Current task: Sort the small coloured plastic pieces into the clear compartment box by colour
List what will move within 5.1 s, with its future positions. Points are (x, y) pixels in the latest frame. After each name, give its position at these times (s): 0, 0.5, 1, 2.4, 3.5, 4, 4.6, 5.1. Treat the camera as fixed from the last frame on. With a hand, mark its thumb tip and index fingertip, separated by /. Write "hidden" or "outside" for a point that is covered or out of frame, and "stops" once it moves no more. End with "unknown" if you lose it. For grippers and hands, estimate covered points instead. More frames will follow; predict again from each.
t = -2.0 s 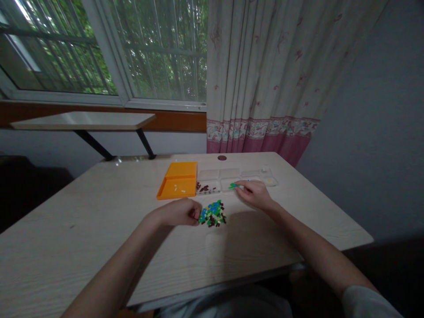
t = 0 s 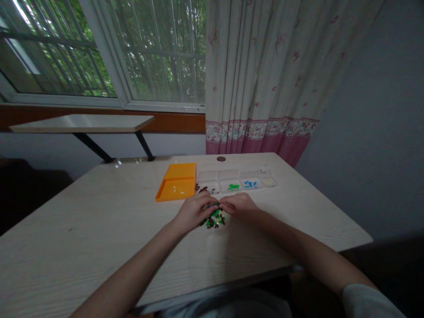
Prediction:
small brown plastic piece: (219, 203) (211, 193) (206, 188) hidden hidden hidden hidden hidden
small brown plastic piece: hidden hidden hidden (220, 203) (205, 183) (201, 184) hidden hidden
left hand: (216, 207)/(219, 203) (209, 196)/(210, 193) (203, 190)/(204, 188) (218, 206)/(220, 204) (204, 187)/(204, 184) (201, 186)/(201, 185) (219, 203)/(219, 200) (213, 199)/(215, 195)

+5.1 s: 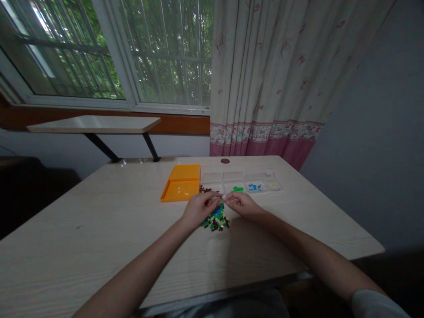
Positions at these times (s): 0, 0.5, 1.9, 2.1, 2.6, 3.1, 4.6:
small brown plastic piece: (222, 200) (215, 191) (205, 187) (205, 187) hidden hidden hidden
small green plastic piece: hidden hidden hidden hidden hidden (224, 207) (239, 186)
left hand: (218, 201)/(220, 197) (214, 195)/(214, 191) (205, 188)/(203, 186) (206, 191)/(205, 187) (217, 206)/(220, 206) (224, 212)/(222, 212) (206, 227)/(211, 227)
right hand: (227, 202)/(225, 203) (228, 209)/(222, 206) (232, 212)/(225, 211) (231, 211)/(226, 211) (232, 214)/(227, 212) (226, 211)/(225, 208) (241, 190)/(240, 187)

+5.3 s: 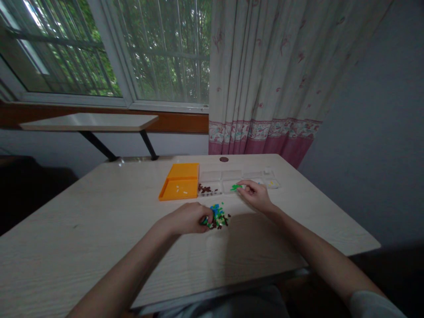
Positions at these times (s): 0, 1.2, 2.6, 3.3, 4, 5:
left hand: (206, 229)/(208, 226) (208, 225)/(212, 226) (196, 223)/(193, 222) (196, 222)/(197, 222) (194, 221)/(196, 222) (219, 208)/(216, 216)
right hand: (239, 189)/(237, 186) (231, 202)/(228, 201) (236, 192)/(234, 188) (240, 187)/(238, 183) (243, 184)/(240, 183) (221, 210)/(220, 209)

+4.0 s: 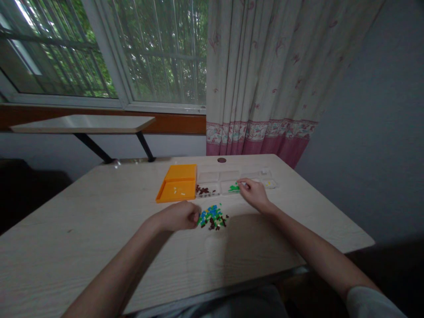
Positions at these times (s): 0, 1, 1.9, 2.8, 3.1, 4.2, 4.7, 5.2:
small green plastic piece: hidden (215, 207) (229, 193) (231, 188) hidden hidden hidden hidden
small blue plastic piece: hidden hidden hidden hidden hidden (219, 206) (219, 205) (227, 195)
left hand: (191, 223)/(194, 224) (217, 209)/(214, 217) (202, 208)/(204, 212) (210, 210)/(210, 211) (212, 208)/(210, 211) (218, 208)/(218, 210) (218, 208)/(218, 207) (201, 206)/(203, 207)
right hand: (240, 184)/(238, 183) (219, 211)/(217, 210) (231, 195)/(229, 194) (236, 191)/(232, 189) (224, 207)/(220, 206) (222, 208)/(220, 206) (221, 210)/(219, 205) (230, 198)/(227, 194)

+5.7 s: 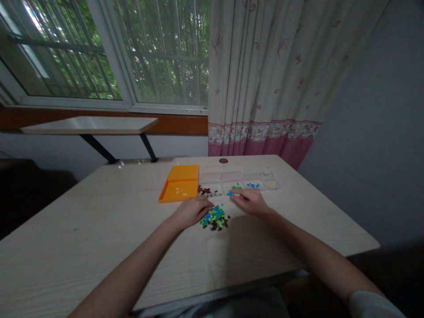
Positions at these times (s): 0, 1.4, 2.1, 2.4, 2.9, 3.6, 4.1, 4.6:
small blue plastic piece: (230, 194) (245, 186) hidden hidden hidden hidden hidden hidden
small yellow plastic piece: hidden hidden (210, 208) (212, 206) (221, 209) (233, 191) (250, 178) (271, 180)
left hand: (209, 208)/(214, 208) (208, 209)/(209, 211) (207, 209)/(210, 211) (210, 206)/(213, 207) (218, 209)/(219, 209) (207, 209)/(213, 208) stops
right hand: (232, 198)/(230, 193) (246, 188)/(243, 187) (234, 201)/(230, 202) (230, 206)/(227, 206) (224, 210)/(221, 208) (237, 194)/(234, 193) (252, 181)/(250, 179) (273, 179)/(272, 180)

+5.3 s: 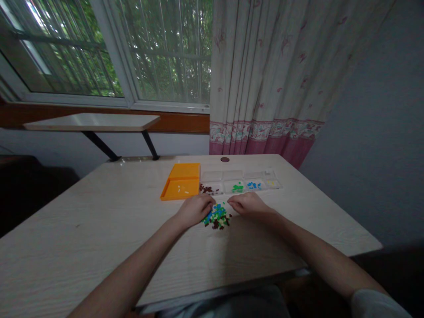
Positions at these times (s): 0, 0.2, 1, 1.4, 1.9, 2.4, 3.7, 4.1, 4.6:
small blue plastic piece: hidden hidden (221, 202) (222, 202) (232, 192) (236, 189) hidden hidden hidden
small yellow plastic piece: hidden hidden hidden hidden hidden hidden (222, 201) (223, 202) (235, 193)
left hand: (211, 205)/(215, 206) (214, 207)/(215, 207) (221, 204)/(221, 206) (223, 203)/(220, 203) (216, 206)/(221, 204) (213, 207)/(217, 204) (224, 202)/(221, 207) (225, 203)/(222, 209) (204, 205)/(205, 208)
right hand: (232, 204)/(229, 203) (231, 205)/(227, 204) (225, 206)/(222, 202) (224, 206)/(222, 203) (235, 195)/(233, 192) (240, 193)/(237, 190) (226, 204)/(223, 201) (226, 205)/(224, 204) (236, 196)/(234, 194)

